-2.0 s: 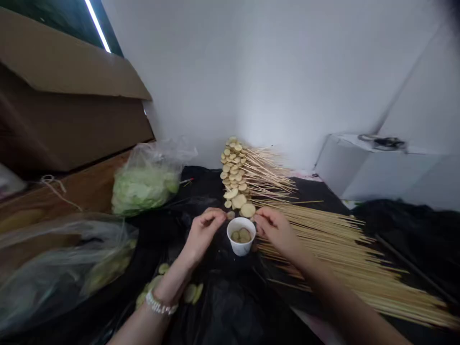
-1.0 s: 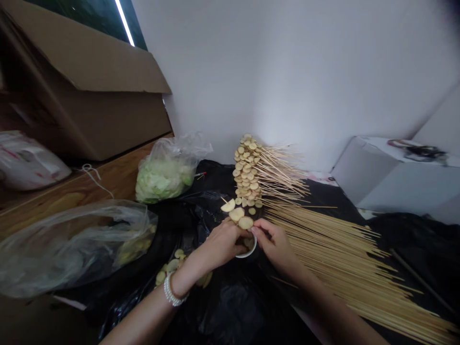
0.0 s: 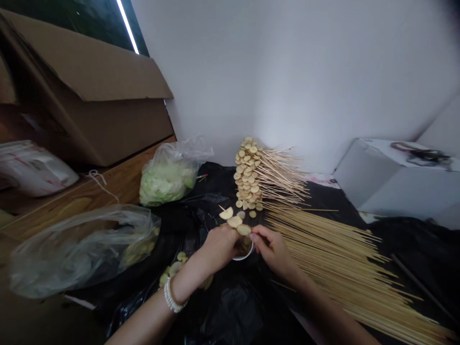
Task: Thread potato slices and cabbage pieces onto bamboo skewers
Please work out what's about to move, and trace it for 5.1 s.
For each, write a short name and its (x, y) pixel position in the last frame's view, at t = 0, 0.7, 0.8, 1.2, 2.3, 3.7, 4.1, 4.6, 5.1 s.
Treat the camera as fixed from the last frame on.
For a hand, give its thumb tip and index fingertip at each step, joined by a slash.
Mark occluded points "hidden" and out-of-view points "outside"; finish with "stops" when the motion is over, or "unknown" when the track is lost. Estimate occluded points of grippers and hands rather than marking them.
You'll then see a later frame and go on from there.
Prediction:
bamboo skewer with potato slices: (252, 235) (255, 228) (258, 227) (267, 218) (268, 222) (264, 229) (262, 229) stops
round potato slice: (239, 246) (241, 234) (239, 226) (249, 226) (229, 206) (224, 205) (224, 204) (226, 199) (228, 199)
left hand: (236, 248)/(241, 248) (237, 229)/(238, 233) (234, 221)/(233, 227) (246, 224)/(244, 229) (230, 205)/(226, 201) (228, 203)/(225, 201) (229, 204)/(226, 202) (231, 200)/(231, 202) (234, 200)/(235, 205)
right hand: (251, 234)/(249, 242) (253, 229)/(252, 237) (255, 227)/(254, 234) (264, 218)/(262, 225) (265, 221)/(264, 228) (264, 228)/(261, 238) (262, 229)/(259, 238) (268, 229)/(260, 230) (263, 227)/(259, 237)

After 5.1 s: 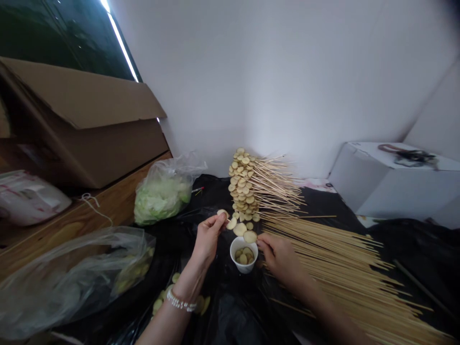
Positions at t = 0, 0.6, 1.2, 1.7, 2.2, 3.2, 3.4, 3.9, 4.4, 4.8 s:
bamboo skewer with potato slices: (258, 240) (256, 241) (265, 228) (293, 185) (261, 156) (258, 157) hidden hidden hidden hidden
round potato slice: (222, 215) (223, 216) (240, 195) (274, 159) (244, 145) (240, 151) hidden hidden hidden hidden
left hand: (228, 215)/(229, 220) (217, 211)/(226, 215) (230, 216)/(232, 216) (230, 222)/(231, 223) stops
right hand: (259, 242)/(256, 253) (257, 242)/(254, 253) (262, 229)/(263, 233) (292, 188)/(291, 188) (261, 156)/(259, 158) (267, 158)/(265, 160) (273, 183)/(268, 185) (297, 229)/(288, 233) (294, 232)/(288, 237) (296, 230)/(290, 233)

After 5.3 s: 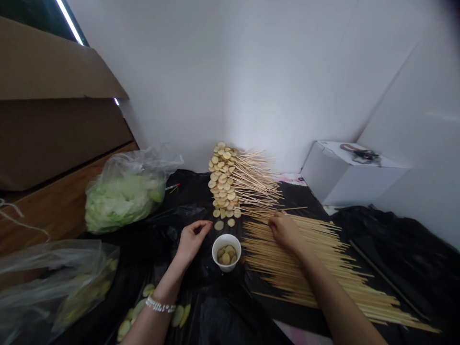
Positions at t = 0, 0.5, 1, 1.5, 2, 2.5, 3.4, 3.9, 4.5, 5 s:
white paper cup: (226, 253) (226, 253) (226, 253) (226, 253) (226, 239) (229, 236) (232, 238) (238, 231) (219, 227) (213, 241)
bare bamboo skewer: hidden hidden (280, 226) (267, 233) (268, 234) (269, 251) hidden hidden (262, 246) (250, 264)
handful of potato slices: hidden hidden hidden hidden hidden hidden (217, 247) (217, 246) (195, 232) (193, 232)
left hand: (212, 224)/(212, 223) (212, 224)/(213, 224) (213, 224)/(214, 224) (225, 242)/(227, 240) (218, 229)/(222, 226) (217, 227)/(218, 227) (220, 231)/(231, 231) (220, 232)/(227, 231) (212, 225)/(211, 225) (210, 231)/(209, 230)
right hand: (272, 223)/(270, 228) (272, 225)/(270, 227) (266, 225)/(261, 227) (254, 232)/(247, 228) (252, 229)/(246, 227) (234, 257)/(240, 224) (246, 241)/(236, 223) (245, 237)/(242, 218) (236, 249)/(235, 235) (229, 273)/(229, 273)

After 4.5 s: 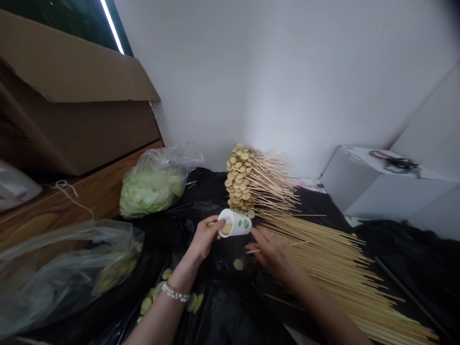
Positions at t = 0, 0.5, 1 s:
white paper cup: (234, 223) (228, 236) (233, 235)
bare bamboo skewer: (277, 247) (263, 264) (266, 255)
small potato slice: (239, 265) (240, 263) (242, 240)
right hand: (249, 247)/(250, 233) (241, 269)/(241, 270) (243, 246)/(238, 244)

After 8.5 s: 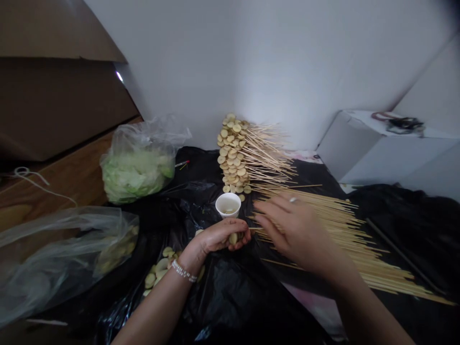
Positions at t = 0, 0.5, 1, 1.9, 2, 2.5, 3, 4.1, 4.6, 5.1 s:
white paper cup: (229, 206) (229, 206) (229, 206) (229, 206) (229, 206) (229, 206) (229, 206) (181, 228) (173, 234) (179, 232)
bare bamboo skewer: hidden (274, 210) (256, 227) (253, 235) (265, 227) (272, 220) (265, 226) (206, 217) (195, 222) (241, 206)
handful of potato slices: (234, 238) (236, 231) (237, 233) (237, 232) (239, 231) (237, 225) (238, 231) hidden hidden hidden
left hand: (249, 225)/(249, 239) (243, 214)/(249, 226) (242, 214)/(249, 220) (246, 220)/(250, 218) (245, 219)/(247, 219) (239, 213)/(247, 215) (245, 216)/(247, 220) (244, 227)/(250, 227) (247, 231)/(252, 226) unknown
right hand: (262, 220)/(260, 217) (263, 210)/(265, 219) (243, 234)/(240, 226) (241, 235)/(238, 237) (247, 226)/(244, 227) (256, 216)/(253, 217) (250, 225)/(247, 225) (195, 216)/(195, 218) (185, 223)/(186, 223) (228, 203)/(227, 201)

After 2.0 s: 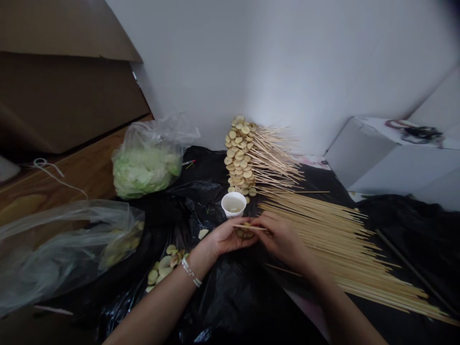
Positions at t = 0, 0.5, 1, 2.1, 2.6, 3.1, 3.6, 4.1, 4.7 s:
white paper cup: (234, 205) (234, 205) (234, 205) (188, 226) (179, 232) (185, 230) stops
bare bamboo skewer: (272, 231) (279, 224) (271, 230) (212, 217) (201, 220) (248, 208) (280, 214) (276, 218) (276, 219)
handful of potato slices: (244, 233) (242, 227) (244, 232) hidden hidden hidden (237, 214) stops
left hand: (251, 221)/(254, 221) (245, 214)/(253, 217) (251, 218)/(253, 222) (250, 229)/(256, 230) (253, 233)/(258, 229) unknown
right hand: (254, 228)/(250, 229) (262, 219)/(260, 220) (256, 227)/(253, 227) (202, 215)/(201, 217) (191, 221)/(192, 221) (235, 203)/(234, 201) (271, 209)/(262, 207) (270, 218)/(259, 217) (268, 221)/(259, 220)

